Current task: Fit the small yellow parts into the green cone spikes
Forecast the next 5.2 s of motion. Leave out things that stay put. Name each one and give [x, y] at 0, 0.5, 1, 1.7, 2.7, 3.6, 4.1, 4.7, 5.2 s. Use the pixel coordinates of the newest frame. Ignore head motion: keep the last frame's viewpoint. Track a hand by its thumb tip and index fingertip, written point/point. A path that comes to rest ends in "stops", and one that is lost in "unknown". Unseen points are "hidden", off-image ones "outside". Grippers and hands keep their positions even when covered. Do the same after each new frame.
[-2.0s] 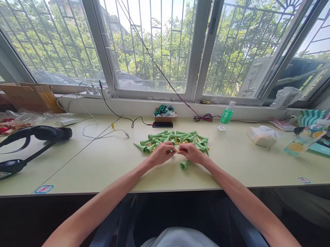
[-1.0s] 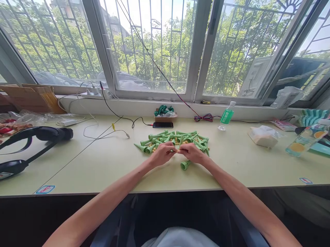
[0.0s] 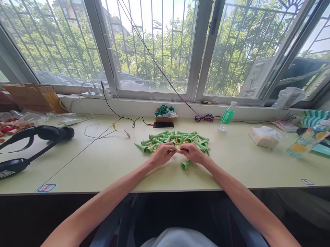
green cone spike: [172, 150] [172, 150] [173, 150] [173, 150] [173, 149] [180, 149] [192, 143] [187, 145] [187, 141]
small yellow stick: [178, 151] [178, 151] [178, 151] [178, 152] [177, 150] [181, 147] [194, 140] [189, 142] hidden
left hand: [177, 151]/[178, 153] [177, 151]/[177, 153] [177, 151]/[178, 153] [177, 151]/[177, 154] [177, 151]/[177, 151] [179, 152]/[181, 148] [176, 148]/[178, 149] [171, 143]/[172, 144] [168, 144]/[170, 141]
right hand: [179, 151]/[183, 155] [178, 152]/[183, 155] [179, 152]/[183, 155] [179, 152]/[186, 155] [178, 150]/[186, 155] [182, 144]/[183, 149] [195, 135]/[197, 142] [186, 139]/[191, 144] [191, 135]/[191, 135]

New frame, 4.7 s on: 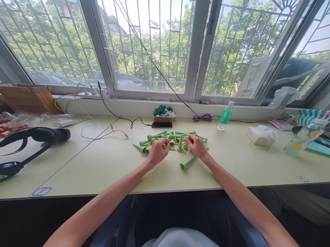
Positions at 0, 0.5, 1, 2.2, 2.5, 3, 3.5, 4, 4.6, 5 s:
green cone spike: hidden hidden hidden [161, 141] [160, 142] [169, 155] [170, 154] [170, 153] [170, 151] [169, 150]
left hand: [169, 143]/[171, 144] [166, 145]/[169, 142] [164, 148]/[167, 142] [163, 139]/[166, 143] [166, 138]/[168, 139] [173, 144]/[172, 146] [174, 144]/[170, 149] [173, 145]/[169, 150] stops
right hand: [185, 139]/[190, 144] [189, 135]/[189, 135] [177, 153]/[178, 156] [178, 151]/[176, 152] [177, 152]/[172, 150] [177, 153]/[172, 150] [178, 151]/[174, 152] stops

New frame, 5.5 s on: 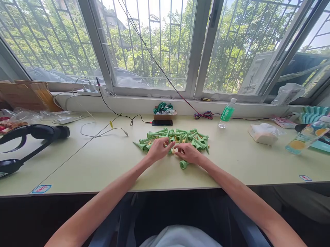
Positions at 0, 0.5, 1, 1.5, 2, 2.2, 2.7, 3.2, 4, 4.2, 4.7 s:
small yellow stick: [175, 150] [176, 151] [176, 149] [176, 149] [176, 146] stops
left hand: [175, 142]/[168, 148] [175, 143]/[170, 147] [175, 145]/[171, 148] [173, 150]/[172, 149] [172, 149]/[172, 148] [173, 148]/[173, 146] [177, 146]/[174, 146] [176, 144]/[173, 145] stops
right hand: [176, 153]/[173, 151] [176, 155]/[175, 154] [176, 152]/[177, 154] [177, 150]/[177, 151] [177, 147]/[177, 148] [177, 146]/[177, 148] stops

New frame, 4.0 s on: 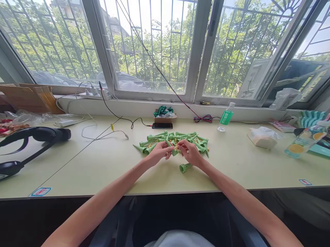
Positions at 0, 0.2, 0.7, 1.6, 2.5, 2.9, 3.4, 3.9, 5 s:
right hand: [179, 146]/[178, 147] [179, 146]/[178, 147] [178, 148]/[178, 149] [178, 148]/[178, 152] [175, 151]/[176, 152] [176, 150]/[177, 154] [177, 149]/[183, 156] stops

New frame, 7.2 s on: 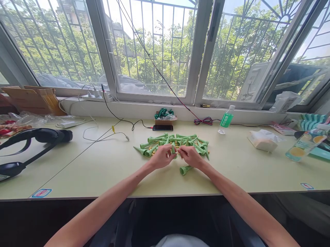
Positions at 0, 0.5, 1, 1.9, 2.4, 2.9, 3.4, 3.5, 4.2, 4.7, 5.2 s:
green cone spike: [174, 150] [174, 152] [175, 151] [177, 150] [177, 151] [176, 155] stops
left hand: [176, 155]/[177, 154] [177, 155]/[178, 156] [177, 154]/[178, 152] [176, 147]/[175, 149] [177, 148]/[176, 152] [177, 149]/[175, 149] stops

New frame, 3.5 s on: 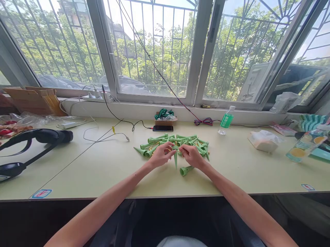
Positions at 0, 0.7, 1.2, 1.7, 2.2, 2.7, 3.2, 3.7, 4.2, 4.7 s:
green cone spike: [176, 157] [175, 157] [175, 158] [175, 156] [175, 153] [177, 146] [178, 146] [178, 150] stops
left hand: [177, 151]/[175, 148] [176, 152]/[175, 148] [176, 151]/[175, 148] [176, 151]/[176, 147] [177, 151]/[177, 148] [177, 150]/[175, 143] [174, 143]/[176, 158] [176, 145]/[177, 157] [179, 153]/[176, 155] [178, 153]/[179, 152]

